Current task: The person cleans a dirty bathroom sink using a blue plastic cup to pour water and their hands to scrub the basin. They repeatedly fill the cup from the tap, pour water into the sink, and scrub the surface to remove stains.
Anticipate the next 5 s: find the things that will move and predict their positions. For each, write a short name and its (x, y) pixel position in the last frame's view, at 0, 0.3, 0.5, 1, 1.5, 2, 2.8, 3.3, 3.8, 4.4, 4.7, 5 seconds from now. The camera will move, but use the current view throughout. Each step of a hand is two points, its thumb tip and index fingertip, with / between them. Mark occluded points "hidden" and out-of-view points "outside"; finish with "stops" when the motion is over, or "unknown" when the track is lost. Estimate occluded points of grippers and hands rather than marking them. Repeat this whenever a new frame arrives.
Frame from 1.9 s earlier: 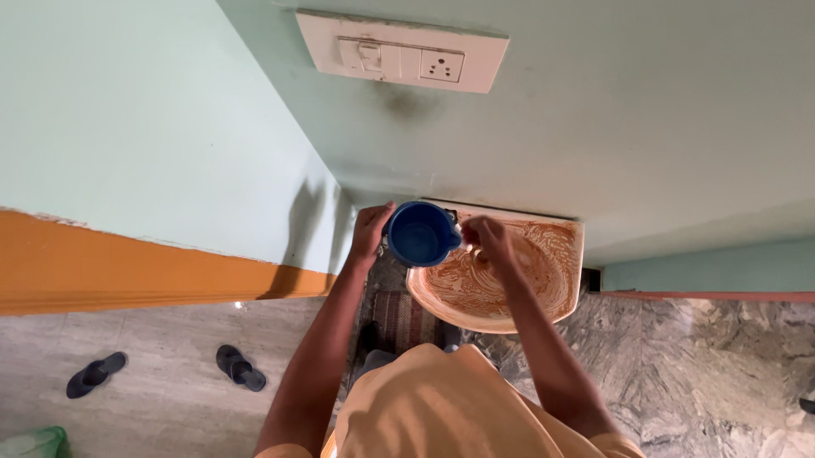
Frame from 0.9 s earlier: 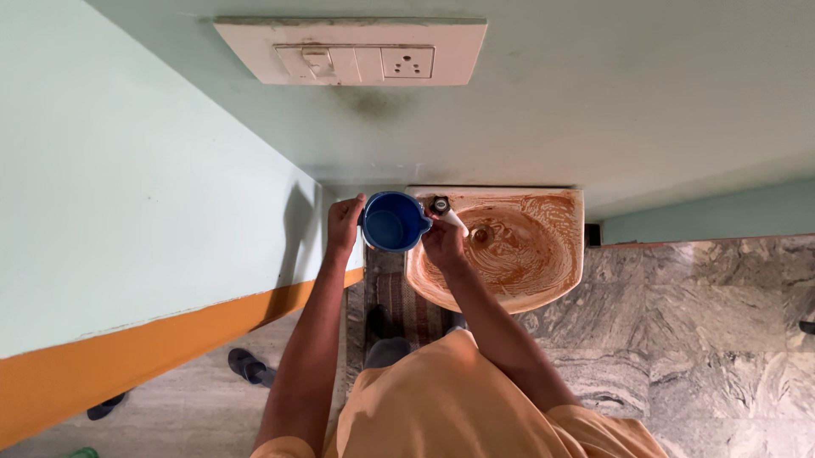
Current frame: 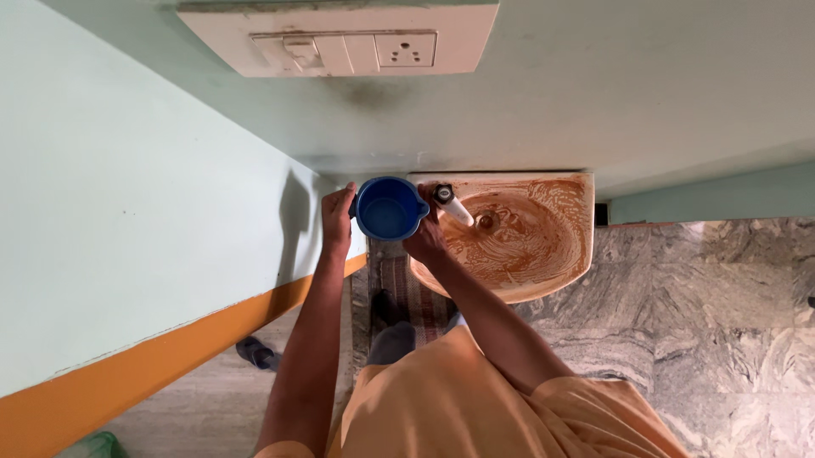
blue plastic cup: (388, 209) (387, 211) (387, 210) (389, 211) (390, 210) (386, 206) (382, 196) stops
right hand: (404, 222)/(404, 197) (402, 236)/(408, 211) (404, 220)/(410, 194) (417, 223)/(423, 197) (424, 209)/(428, 184) (420, 217)/(428, 191) (417, 218)/(417, 186) (407, 207)/(407, 180) (403, 199)/(413, 173) (414, 213)/(409, 183) (410, 197)/(418, 171) (412, 203)/(418, 175)

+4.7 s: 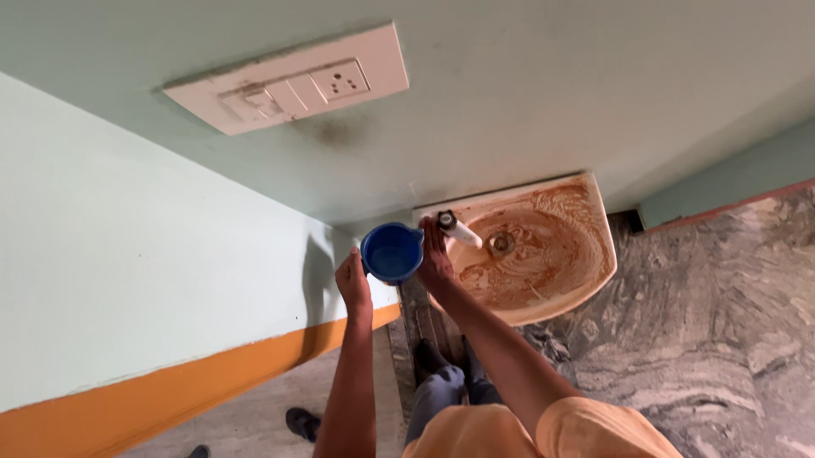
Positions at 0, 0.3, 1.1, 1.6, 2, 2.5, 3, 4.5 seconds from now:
right hand: (421, 248)/(423, 222) (424, 253)/(425, 226) (407, 246)/(420, 218) (419, 257)/(420, 227) (427, 269)/(421, 241) (427, 275)/(419, 245) (424, 298)/(425, 267) (421, 296)/(431, 265)

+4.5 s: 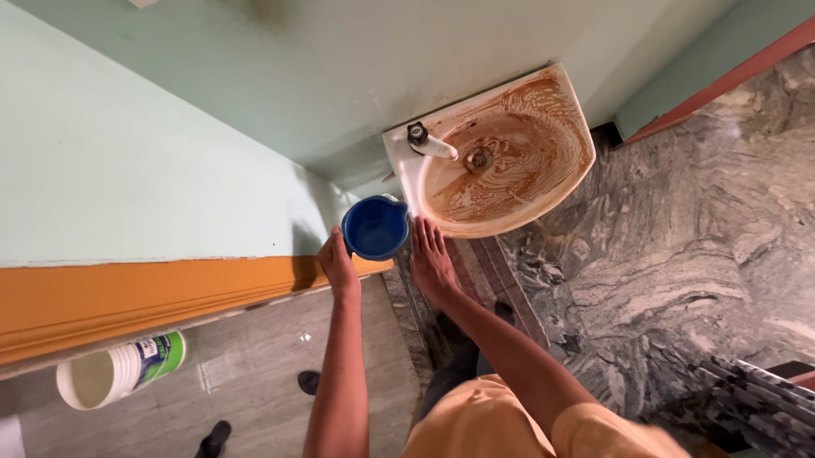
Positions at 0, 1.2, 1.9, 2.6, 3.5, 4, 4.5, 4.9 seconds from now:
blue plastic cup: (376, 228) (377, 236) (386, 237) (406, 244) (427, 255) (462, 256) (491, 248) (511, 233)
left hand: (334, 229)/(342, 255) (336, 233)/(349, 251) (346, 232)/(353, 258) (367, 236)/(365, 265) (389, 246)/(384, 275) (425, 245)/(417, 273) (455, 233)/(447, 261) (476, 216)/(468, 241)
right hand: (411, 256)/(417, 222) (406, 256)/(412, 223) (437, 266)/(444, 239) (492, 271)/(495, 251) (528, 273)/(528, 254) (556, 280)/(556, 263) (578, 285)/(578, 270) (589, 291)/(591, 275)

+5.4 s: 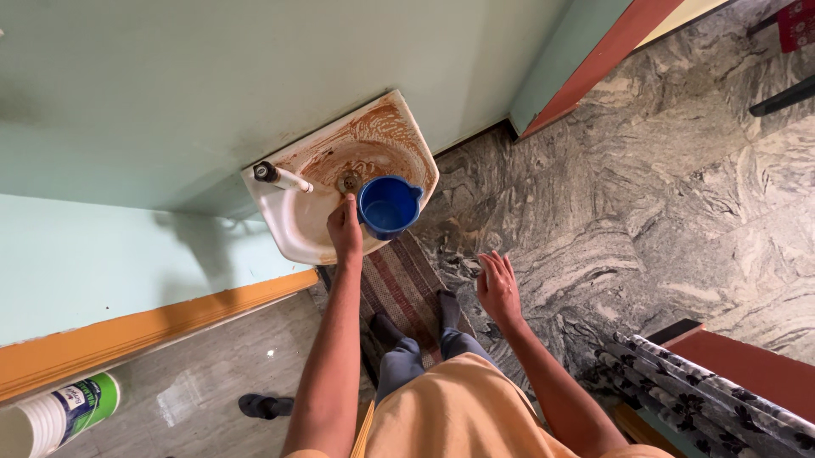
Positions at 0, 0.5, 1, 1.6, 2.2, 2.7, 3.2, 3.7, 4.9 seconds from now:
blue plastic cup: (388, 206) (389, 173) (367, 142) (341, 135) (283, 268) (275, 302) (278, 296) stops
left hand: (349, 195)/(352, 220) (351, 161)/(355, 185) (327, 134)/(339, 154) (301, 144)/(320, 142) (241, 285)/(261, 293) (233, 318)/(249, 338) (235, 298)/(242, 325) stops
right hand: (484, 271)/(482, 256) (492, 272)/(492, 257) (496, 273)/(495, 258) (495, 276)/(494, 261) (419, 264)/(411, 249) (332, 294)/(321, 255) (310, 299)/(311, 254) (319, 304)/(317, 263) (358, 284)/(357, 266)

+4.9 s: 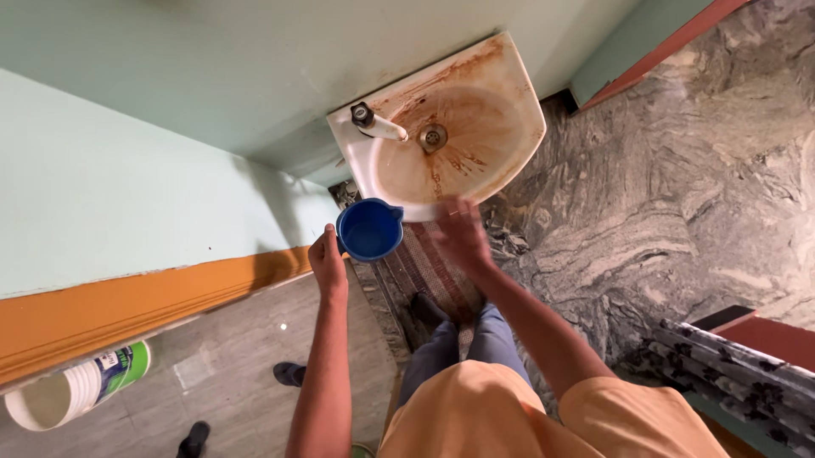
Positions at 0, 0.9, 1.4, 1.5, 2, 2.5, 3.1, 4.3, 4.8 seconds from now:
blue plastic cup: (369, 229) (372, 228) (411, 223) (407, 223) (414, 235) (395, 226) (379, 199) (402, 200) (404, 197)
left hand: (328, 226)/(331, 255) (329, 229)/(340, 254) (370, 233)/(384, 256) (367, 237)/(385, 259) (376, 257)/(397, 267) (360, 247)/(378, 270) (343, 220)/(367, 240) (367, 225)/(396, 236) (369, 220)/(398, 233)
right hand: (438, 238)/(441, 219) (433, 199)/(417, 189) (423, 182)/(415, 156) (431, 183)/(423, 157) (381, 169)/(379, 133) (385, 162)/(374, 129) (412, 191)/(394, 166) (412, 185)/(392, 166) (427, 183)/(403, 165)

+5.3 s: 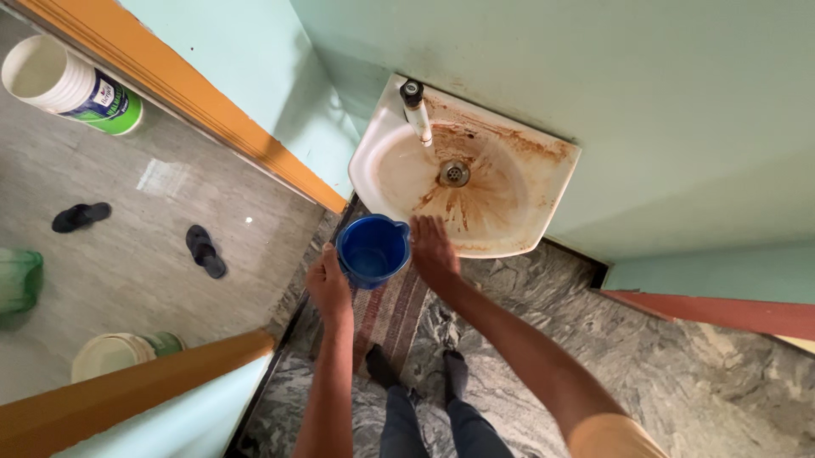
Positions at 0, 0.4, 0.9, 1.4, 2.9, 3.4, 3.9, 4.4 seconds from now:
blue plastic cup: (372, 251) (374, 251) (373, 250) (369, 250) (355, 257) (395, 229) (445, 218) (460, 220)
left hand: (326, 247)/(339, 278) (327, 247)/(340, 278) (324, 247)/(338, 279) (322, 247)/(338, 273) (308, 241)/(308, 269) (360, 189)/(349, 219) (429, 170)/(405, 191) (468, 172)/(440, 183)
right hand: (415, 246)/(416, 221) (415, 245)/(404, 215) (415, 240)/(413, 210) (420, 238)/(406, 213) (454, 290)/(446, 284) (451, 295)/(450, 285) (469, 247)/(477, 252) (505, 256)/(516, 257)

